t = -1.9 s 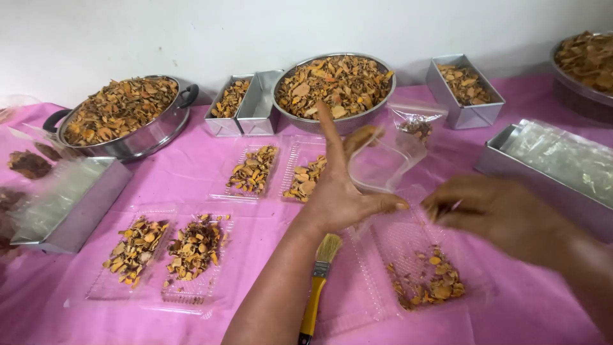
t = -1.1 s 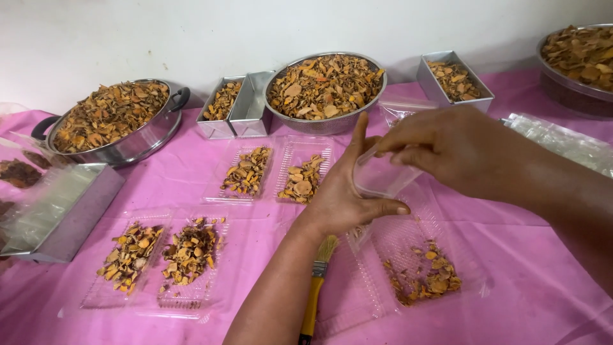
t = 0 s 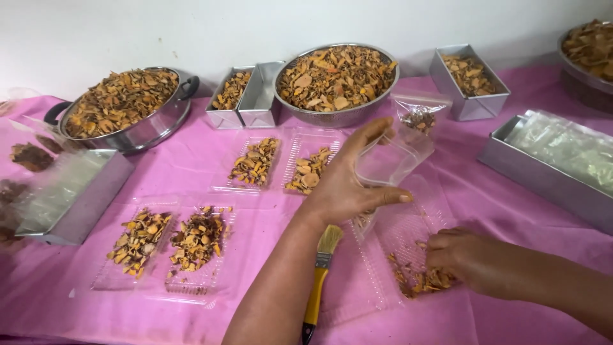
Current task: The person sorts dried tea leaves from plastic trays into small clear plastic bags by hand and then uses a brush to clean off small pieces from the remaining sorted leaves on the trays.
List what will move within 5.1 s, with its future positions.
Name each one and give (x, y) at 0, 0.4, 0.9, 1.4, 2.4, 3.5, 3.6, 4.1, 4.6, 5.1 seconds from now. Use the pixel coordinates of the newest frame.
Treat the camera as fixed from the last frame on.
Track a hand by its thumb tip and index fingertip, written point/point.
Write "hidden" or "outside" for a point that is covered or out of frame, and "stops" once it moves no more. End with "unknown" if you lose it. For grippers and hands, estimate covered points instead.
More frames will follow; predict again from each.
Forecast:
clear plastic zip bag: (383, 168) (385, 168) (375, 177) (349, 145) (356, 146) (369, 158) (369, 161) (371, 163) (376, 170) (368, 153)
portion of dried tea leaves: (426, 279) (426, 275) (426, 275) (426, 275) (400, 281) (404, 287) (403, 291) (406, 294) (405, 138) (421, 277)
left hand: (409, 200)/(388, 120) (408, 203)/(390, 120) (400, 200)/(383, 120) (352, 161)/(334, 95) (368, 164)/(345, 98) (387, 176)/(353, 98) (388, 178)/(360, 103) (389, 180)/(362, 110) (396, 188)/(370, 115) (381, 173)/(354, 103)
right hand: (454, 271)/(444, 278) (463, 166)/(446, 150) (388, 154)/(368, 144) (443, 240)/(417, 214) (403, 301)/(385, 274) (405, 296)/(410, 300) (401, 294)/(410, 304) (410, 287)/(418, 292) (406, 125)/(396, 122) (425, 141)/(411, 122)

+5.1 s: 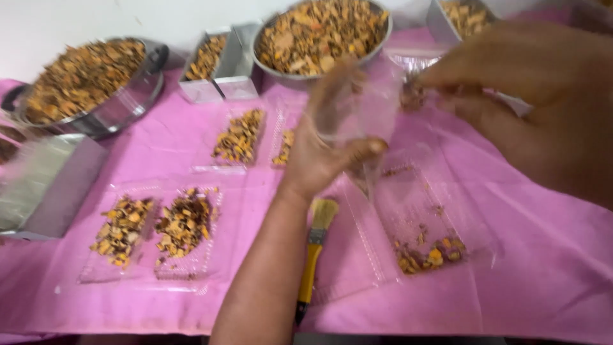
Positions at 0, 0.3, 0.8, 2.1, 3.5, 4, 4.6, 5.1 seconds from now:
clear plastic zip bag: (364, 120) (352, 113) (355, 117) (362, 128) (373, 123) (368, 122) stops
portion of dried tea leaves: (431, 256) (431, 256) (416, 265) (426, 260) (425, 249) (423, 259) (421, 260) (426, 258)
left hand: (380, 143)/(345, 59) (364, 132)/(334, 59) (375, 134)/(345, 65) (383, 144)/(347, 59) (395, 146)/(356, 70) (389, 147)/(356, 73) (388, 146)/(351, 69) (387, 149)/(350, 66)
right hand: (433, 100)/(415, 77) (476, 248)/(416, 244) (446, 262)/(414, 281) (423, 242)/(413, 252) (480, 235)/(418, 259) (427, 265)/(405, 267) (436, 260)/(412, 274) (442, 267)/(437, 284)

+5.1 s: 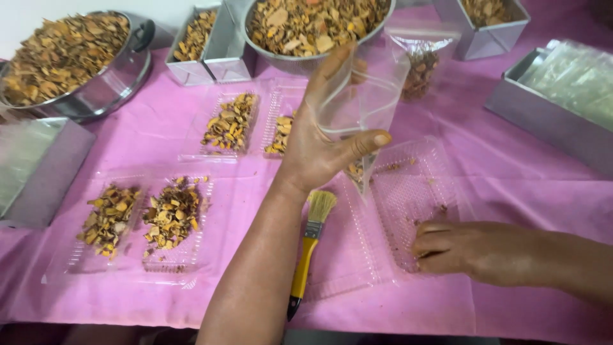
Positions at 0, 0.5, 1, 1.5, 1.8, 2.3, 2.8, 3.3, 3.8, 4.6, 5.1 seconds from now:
clear plastic zip bag: (362, 107) (369, 116) (369, 118) (374, 112) (371, 110) (373, 110) (374, 112) (373, 111) (371, 112) (374, 113) (375, 118)
portion of dried tea leaves: (421, 259) (436, 155) (364, 176) (368, 174) (366, 173) (365, 171) (366, 174) (365, 173) (363, 172) (365, 175) (367, 176)
left hand: (384, 138)/(345, 44) (388, 144)/(354, 48) (393, 149)/(360, 49) (395, 146)/(362, 48) (389, 140)/(357, 45) (392, 140)/(359, 45) (394, 141)/(357, 48) (392, 140)/(356, 48) (390, 139)/(354, 49) (393, 143)/(359, 47) (400, 149)/(364, 50)
right hand: (437, 262)/(431, 279) (453, 152)/(438, 140) (404, 64)/(377, 67) (459, 252)/(423, 188) (455, 253)/(433, 214) (483, 234)/(428, 231) (498, 234)/(462, 252) (449, 254)/(415, 246) (440, 244)/(430, 259) (439, 252)/(441, 258) (459, 50)/(469, 22)

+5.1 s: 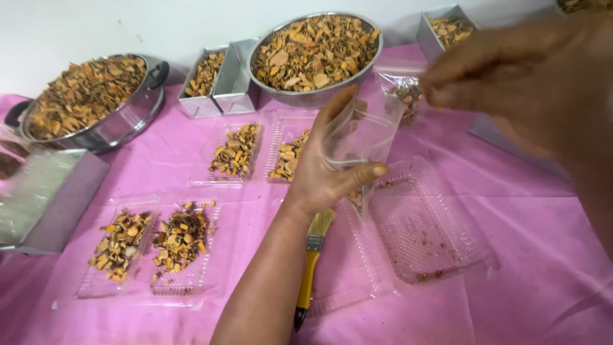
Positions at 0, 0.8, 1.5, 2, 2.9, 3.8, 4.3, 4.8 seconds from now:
left hand: (382, 172)/(349, 90) (380, 169)/(348, 89) (376, 166)/(344, 85) (377, 166)/(341, 84) (384, 176)/(355, 90) (369, 162)/(333, 80) (381, 171)/(349, 88) (378, 179)/(346, 88)
right hand: (424, 90)/(430, 69) (417, 132)/(412, 135) (415, 187)/(417, 197) (389, 233)/(385, 233) (400, 79)/(388, 81) (337, 271)/(342, 273) (416, 129)/(401, 149) (473, 81)/(451, 79)

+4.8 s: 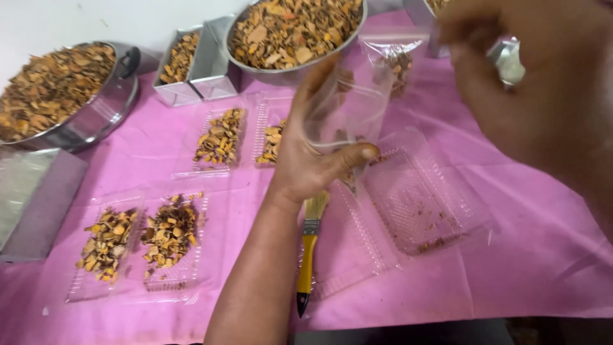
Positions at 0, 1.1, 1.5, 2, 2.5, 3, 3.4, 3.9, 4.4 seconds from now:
clear plastic zip bag: (348, 123) (348, 121) (349, 133) (360, 127) (407, 127) (404, 125) (388, 114) (390, 125) (397, 117)
portion of dried tea leaves: (349, 180) (348, 184) (347, 191) (365, 184) (404, 159) (402, 149) (378, 140) (381, 148) (392, 137)
left hand: (368, 155)/(328, 58) (373, 150)/(313, 43) (373, 160)/(314, 48) (391, 152)/(288, 44) (352, 81)/(348, 61) (359, 86)/(359, 78) (361, 84)/(361, 75) (376, 97)/(378, 78) (375, 96)/(377, 82)
right hand: (466, 39)/(442, 38) (435, 184)/(427, 193) (365, 76)/(343, 80) (362, 153)/(360, 50) (417, 96)/(385, 36) (428, 81)/(403, 74) (411, 102)/(386, 79) (418, 94)/(390, 70) (412, 89)/(398, 74)

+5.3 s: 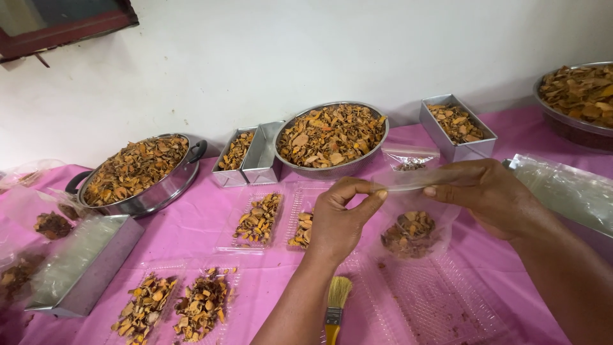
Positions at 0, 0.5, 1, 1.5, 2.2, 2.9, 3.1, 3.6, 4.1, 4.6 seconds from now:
clear plastic zip bag: (415, 216) (409, 228) (407, 240) (406, 240) (406, 235) (404, 234) (404, 234) (401, 227) (394, 216) (388, 207)
portion of dried tea leaves: (409, 234) (402, 241) (404, 251) (402, 251) (398, 248) (394, 249) (393, 249) (390, 245) (383, 236) (374, 230)
left hand: (385, 194)/(384, 189) (409, 213)/(408, 210) (410, 217)/(410, 215) (410, 215)/(409, 214) (407, 212)/(403, 212) (395, 205)/(393, 197) (394, 202)/(391, 197) (386, 197)/(385, 194) (374, 189)/(373, 185) (364, 185)/(363, 179)
right hand: (429, 193)/(423, 180) (428, 220)/(420, 210) (424, 218)/(429, 224) (421, 219)/(417, 222) (430, 219)/(431, 219) (443, 204)/(431, 188) (437, 205)/(434, 195) (442, 198)/(442, 196) (450, 186)/(445, 182) (445, 182)/(437, 173)

